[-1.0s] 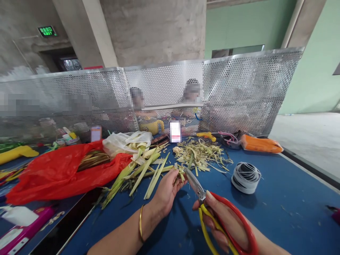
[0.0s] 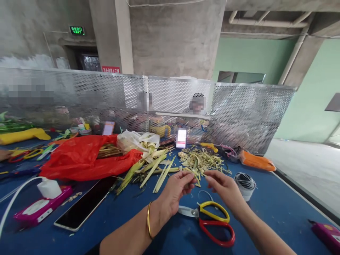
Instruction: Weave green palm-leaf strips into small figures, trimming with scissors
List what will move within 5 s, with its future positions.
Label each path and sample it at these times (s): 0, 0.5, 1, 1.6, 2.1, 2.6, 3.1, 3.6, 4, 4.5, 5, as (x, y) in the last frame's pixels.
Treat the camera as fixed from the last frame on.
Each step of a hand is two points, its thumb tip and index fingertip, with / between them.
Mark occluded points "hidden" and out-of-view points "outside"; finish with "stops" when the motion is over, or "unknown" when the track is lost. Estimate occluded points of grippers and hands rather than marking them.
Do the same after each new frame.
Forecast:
red and yellow handled scissors: (203, 216) (203, 216) (203, 216) (202, 213) (206, 180) (206, 178) (218, 182) (218, 189) (205, 189) (217, 195) (252, 184)
left hand: (195, 174)/(193, 176) (196, 179)/(194, 187) (185, 177)/(182, 177) (177, 181)/(176, 184) (172, 165)/(173, 169) (173, 166)/(175, 169) (179, 171)/(179, 175) (181, 172)/(181, 176) (181, 170)/(181, 175) (183, 174)/(184, 179) (217, 191)/(211, 182)
right hand: (203, 177)/(201, 176) (193, 174)/(198, 180) (199, 168)/(204, 173) (221, 225)/(203, 198) (208, 190)/(203, 186) (207, 188)/(202, 183) (221, 191)/(215, 184) (221, 198)/(216, 192) (207, 194)/(202, 189) (221, 202)/(216, 194) (253, 189)/(250, 176)

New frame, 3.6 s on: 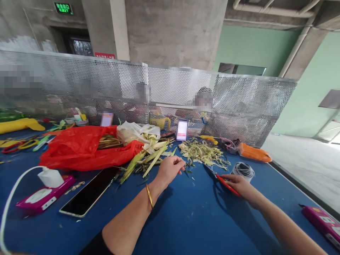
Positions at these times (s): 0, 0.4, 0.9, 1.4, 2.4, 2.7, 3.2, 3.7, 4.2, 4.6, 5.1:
red and yellow handled scissors: (219, 179) (207, 179) (219, 184) (258, 173) (261, 174) (258, 174) (262, 177) (267, 179) (277, 179) (295, 181) (224, 190)
left hand: (184, 163)/(184, 167) (184, 161)/(184, 166) (187, 165)/(187, 170) (218, 181)/(212, 173) (225, 179)/(227, 174) (227, 178)/(228, 179) (223, 176)/(227, 179) (228, 184)/(229, 189) (239, 197)/(237, 207) (233, 188)/(233, 197) (207, 200)/(206, 207)
right hand: (223, 187)/(217, 182) (210, 184)/(204, 179) (224, 191)/(218, 183) (255, 178)/(252, 167) (252, 177)/(247, 169) (250, 177)/(244, 169) (251, 177)/(245, 171) (253, 177)/(245, 170) (257, 179)/(251, 170) (268, 179)/(264, 168) (220, 193)/(219, 184)

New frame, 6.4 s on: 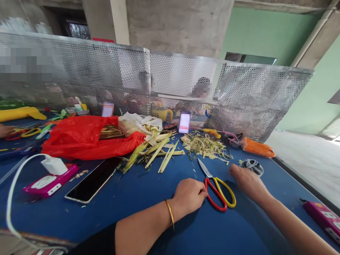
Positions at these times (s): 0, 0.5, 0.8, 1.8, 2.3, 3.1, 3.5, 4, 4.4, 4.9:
wide pale green palm leaf: (168, 158) (168, 158) (172, 152) (198, 168) (199, 170) (198, 169) (193, 163) (195, 159) (196, 179) (196, 182)
left hand: (206, 192)/(207, 196) (186, 168)/(185, 169) (170, 158)/(167, 158) (201, 167)/(199, 168) (204, 172)/(197, 173) (196, 168)/(195, 167) (195, 166)/(195, 165) (194, 159)/(189, 172) (202, 169)/(198, 168) (201, 175)/(197, 177)
right hand: (237, 174)/(232, 175) (240, 191)/(234, 188) (209, 174)/(204, 172) (197, 173)/(196, 177) (197, 176)/(197, 174) (200, 171)/(203, 175) (201, 172)/(203, 175) (209, 164)/(210, 166) (201, 174)/(203, 176) (201, 170)/(203, 174)

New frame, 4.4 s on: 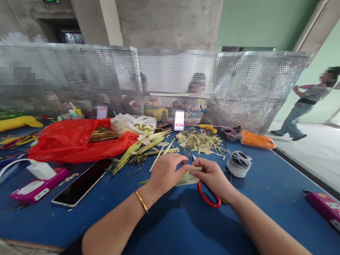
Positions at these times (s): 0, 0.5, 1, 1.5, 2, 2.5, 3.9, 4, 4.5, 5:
red and yellow handled scissors: (206, 193) (206, 193) (206, 193) (204, 176) (196, 162) (195, 166) (201, 165) (204, 162) (186, 169) (195, 161)
wide pale green palm leaf: (186, 176) (186, 179) (183, 180) (166, 174) (161, 173) (160, 172) (159, 174) (159, 174) (156, 169) (174, 178)
left hand: (191, 165)/(189, 163) (192, 171)/(188, 173) (191, 170)/(187, 171) (180, 153)/(174, 153) (179, 151)/(175, 150) (177, 149)/(175, 149) (177, 153)/(175, 153) (173, 149)/(172, 150) (163, 143)/(163, 144) (178, 154)/(178, 153)
right hand: (191, 170)/(194, 172) (191, 166)/(194, 170) (193, 162)/(195, 170) (214, 185)/(206, 173) (194, 169)/(193, 163) (192, 176)/(190, 160) (193, 168)/(193, 161) (194, 165)/(195, 160) (185, 169)/(185, 167) (199, 162)/(198, 160)

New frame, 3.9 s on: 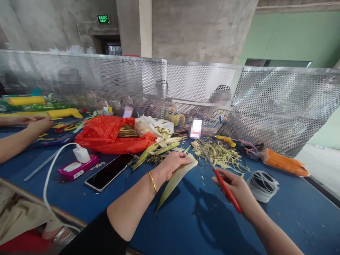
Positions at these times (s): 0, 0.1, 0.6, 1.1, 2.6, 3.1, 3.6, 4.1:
red and yellow handled scissors: (219, 178) (223, 175) (200, 179) (209, 172) stops
wide pale green palm leaf: (176, 178) (176, 178) (173, 173) (191, 185) (205, 205) (205, 208) (205, 210) (205, 204)
left hand: (195, 161)/(192, 161) (191, 156)/(190, 157) (181, 149)/(181, 150) (196, 162)/(195, 160) (206, 173)/(207, 178) stops
right hand: (210, 179)/(209, 172) (211, 176)/(211, 171) (200, 178)/(200, 176) (215, 174)/(213, 173) (205, 172)/(206, 174) (206, 173)/(209, 178) (207, 174)/(209, 180) (208, 171)/(209, 176)

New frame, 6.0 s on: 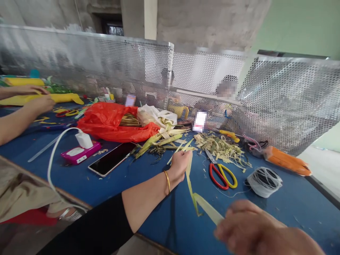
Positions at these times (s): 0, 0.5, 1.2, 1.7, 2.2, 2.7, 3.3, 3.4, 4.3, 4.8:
wide pale green palm leaf: (189, 177) (191, 181) (206, 197) (204, 198) (208, 202) (205, 203) (199, 204) stops
narrow palm-leaf strip: (240, 195) (279, 227) (221, 196) (220, 198) (219, 197) (218, 197) (218, 198) (217, 197) (213, 195) (214, 195)
left hand: (193, 151)/(190, 158) (194, 151)/(191, 156) (217, 170)/(206, 170) (207, 165)/(204, 163) (204, 162)/(206, 165) (203, 163)/(206, 168) (204, 163)/(205, 167) (203, 162)/(205, 166) stops

